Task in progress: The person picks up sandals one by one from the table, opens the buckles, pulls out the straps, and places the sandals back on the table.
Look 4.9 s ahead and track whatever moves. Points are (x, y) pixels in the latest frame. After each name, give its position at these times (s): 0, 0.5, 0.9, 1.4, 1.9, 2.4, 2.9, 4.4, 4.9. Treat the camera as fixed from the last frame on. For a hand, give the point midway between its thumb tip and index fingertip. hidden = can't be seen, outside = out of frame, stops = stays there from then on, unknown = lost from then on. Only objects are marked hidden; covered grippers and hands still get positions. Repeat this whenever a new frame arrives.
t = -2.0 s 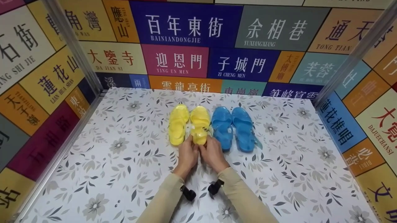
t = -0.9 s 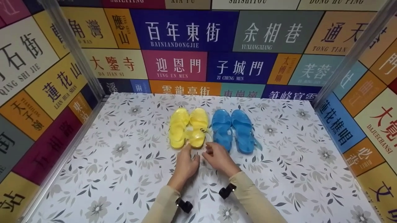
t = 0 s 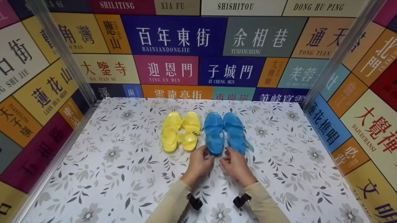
blue jelly sandal: (214, 133) (214, 133) (214, 132) (214, 135) (213, 142) (212, 146) stops
left hand: (215, 149) (216, 144) (216, 145) (215, 149) (215, 158) (213, 163) (211, 147) (207, 152) (207, 151)
right hand: (227, 150) (223, 146) (224, 144) (223, 149) (224, 157) (223, 164) (221, 144) (211, 152) (211, 152)

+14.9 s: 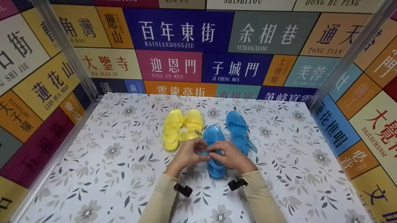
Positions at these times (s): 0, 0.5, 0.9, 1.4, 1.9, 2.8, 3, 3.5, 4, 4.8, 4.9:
right hand: (211, 151) (214, 148) (215, 149) (216, 149) stops

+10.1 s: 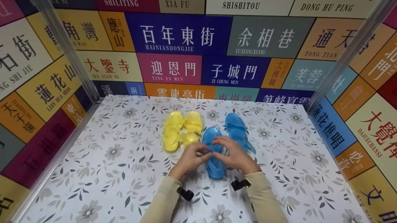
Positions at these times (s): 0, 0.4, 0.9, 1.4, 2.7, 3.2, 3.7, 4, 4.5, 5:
blue jelly sandal: (214, 152) (214, 152) (213, 152) (214, 151) (212, 133) stops
blue jelly sandal: (237, 133) (237, 133) (237, 133) (237, 133) (237, 133) (237, 133) (237, 133) (237, 133) (238, 137) (235, 148)
left hand: (216, 150) (212, 156) (215, 166) (214, 163) (212, 144) (214, 147) (223, 158) (238, 152) (239, 152) (237, 163)
right hand: (216, 146) (225, 151) (227, 169) (223, 169) (219, 147) (220, 150) (249, 137) (258, 140) (249, 147) (249, 162)

